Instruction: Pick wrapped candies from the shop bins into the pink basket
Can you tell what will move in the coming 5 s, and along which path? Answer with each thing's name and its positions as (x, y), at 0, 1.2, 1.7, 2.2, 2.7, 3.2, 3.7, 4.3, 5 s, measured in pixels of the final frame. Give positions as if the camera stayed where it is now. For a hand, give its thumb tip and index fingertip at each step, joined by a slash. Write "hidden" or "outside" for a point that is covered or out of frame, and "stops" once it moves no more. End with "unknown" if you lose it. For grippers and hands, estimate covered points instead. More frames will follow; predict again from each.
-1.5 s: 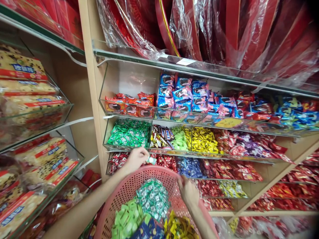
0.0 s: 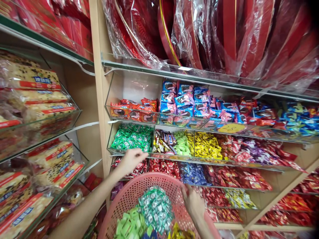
pink perforated plastic basket: (158, 214) (158, 213) (161, 214) (161, 211) (161, 215) (158, 227) (162, 222) (157, 216) (156, 215)
green and white wrapped candy: hidden hidden hidden hidden (139, 136) (156, 189) hidden hidden hidden
right hand: (184, 187)/(185, 186) (185, 185)/(187, 184) (188, 186)/(190, 185) (190, 187)/(191, 186) (187, 184)/(189, 183) (185, 182)/(187, 181) (188, 185)/(190, 184) (179, 185)/(181, 184) (177, 186)/(178, 186)

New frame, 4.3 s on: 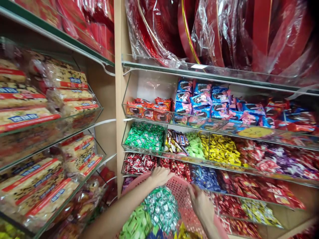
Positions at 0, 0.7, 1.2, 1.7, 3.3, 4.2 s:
pink perforated plastic basket: (167, 214) (165, 212) (165, 215) hidden (170, 231) (176, 235)
green and white wrapped candy: hidden hidden hidden hidden (181, 182) (177, 194)
right hand: (191, 186)/(192, 186) (188, 187)/(188, 187) (188, 187)/(188, 186) (163, 153)/(162, 153) (183, 180)/(183, 176) (179, 194)/(180, 190)

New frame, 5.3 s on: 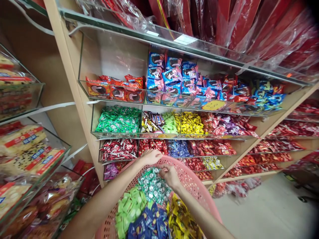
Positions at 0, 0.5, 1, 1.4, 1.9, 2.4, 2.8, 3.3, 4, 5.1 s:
pink perforated plastic basket: (159, 204) (159, 200) (150, 186) (143, 185) (144, 185) (149, 193) (148, 198) (148, 201) (146, 189) (147, 193)
green and white wrapped candy: hidden hidden hidden hidden (120, 120) (138, 136) (152, 169) (142, 169) hidden hidden
left hand: (162, 154)/(160, 159) (158, 155)/(156, 160) (147, 155)/(148, 160) (138, 156)/(139, 162) (141, 155)/(140, 161) (145, 154)/(144, 157) (148, 153)/(146, 158) (145, 154)/(144, 159) (141, 155)/(140, 160) (146, 153)/(145, 155)
right hand: (159, 170)/(157, 168) (153, 181)/(149, 179) (128, 128)/(125, 128) (127, 124)/(125, 123) (120, 119)/(119, 123) (138, 134)/(137, 135) (150, 172)/(149, 168) (145, 171)/(140, 163) (126, 127)/(124, 126) (144, 150)/(143, 148)

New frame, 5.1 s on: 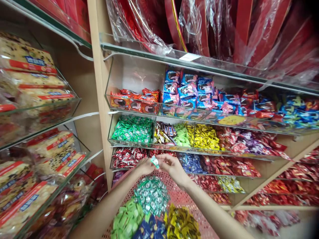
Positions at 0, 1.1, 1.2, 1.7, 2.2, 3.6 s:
pink perforated plastic basket: (157, 208) (157, 217) (157, 217) (155, 213) (155, 207) (155, 200)
green and white wrapped candy: (155, 161) (160, 185) (160, 185) (159, 185) hidden hidden
left hand: (157, 164)/(156, 166) (158, 164)/(156, 170) (158, 164)/(156, 169) (157, 163)/(154, 169) (154, 163)/(152, 169) (154, 166)/(152, 171)
right hand: (158, 162)/(155, 159) (159, 186)/(158, 183) (159, 187)/(158, 183) (156, 188)/(155, 182) (155, 196)/(158, 190) (165, 179)/(169, 189)

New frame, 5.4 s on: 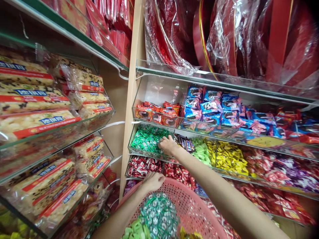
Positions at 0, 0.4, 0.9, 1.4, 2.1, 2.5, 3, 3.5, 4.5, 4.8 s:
pink perforated plastic basket: (168, 216) (169, 217) (168, 226) (168, 232) (167, 228) (167, 223) (167, 215) (166, 216) (168, 234) (167, 236)
green and white wrapped candy: hidden (158, 143) (173, 189) (176, 203) hidden hidden hidden hidden hidden hidden
right hand: (164, 149)/(161, 149) (159, 145)/(158, 142) (174, 194)/(171, 187) (179, 205)/(178, 203) (175, 204)/(171, 201) (168, 189)/(168, 186) (158, 142)/(153, 136) (155, 142)/(152, 134) (185, 205)/(174, 193) (180, 207)/(168, 193)

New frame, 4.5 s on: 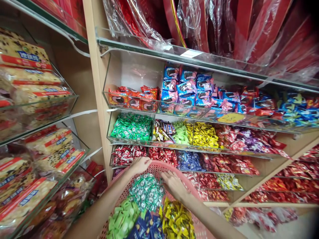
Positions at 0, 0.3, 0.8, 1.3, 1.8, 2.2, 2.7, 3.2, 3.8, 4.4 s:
pink perforated plastic basket: (153, 207) (151, 209) (151, 209) (150, 201) (150, 197) (146, 195) (148, 195) (148, 203) (151, 210) (150, 213)
green and white wrapped candy: hidden hidden hidden hidden hidden hidden hidden (150, 166) (158, 180) (155, 180)
left hand: (151, 160)/(149, 166) (150, 161)/(149, 165) (150, 162)/(149, 166) (147, 161)/(147, 165) (146, 162)/(144, 166) (141, 162)/(140, 166) (143, 161)/(142, 166) (144, 159)/(142, 164) (146, 161)/(144, 166) (145, 162)/(144, 166)
right hand: (166, 181)/(158, 173) (163, 184)/(153, 174) (163, 184)/(149, 172) (160, 178)/(148, 166) (135, 131)/(135, 126) (132, 131)/(134, 126) (136, 130)/(135, 123) (153, 168)/(153, 165) (163, 180)/(159, 178) (160, 181)/(155, 181)

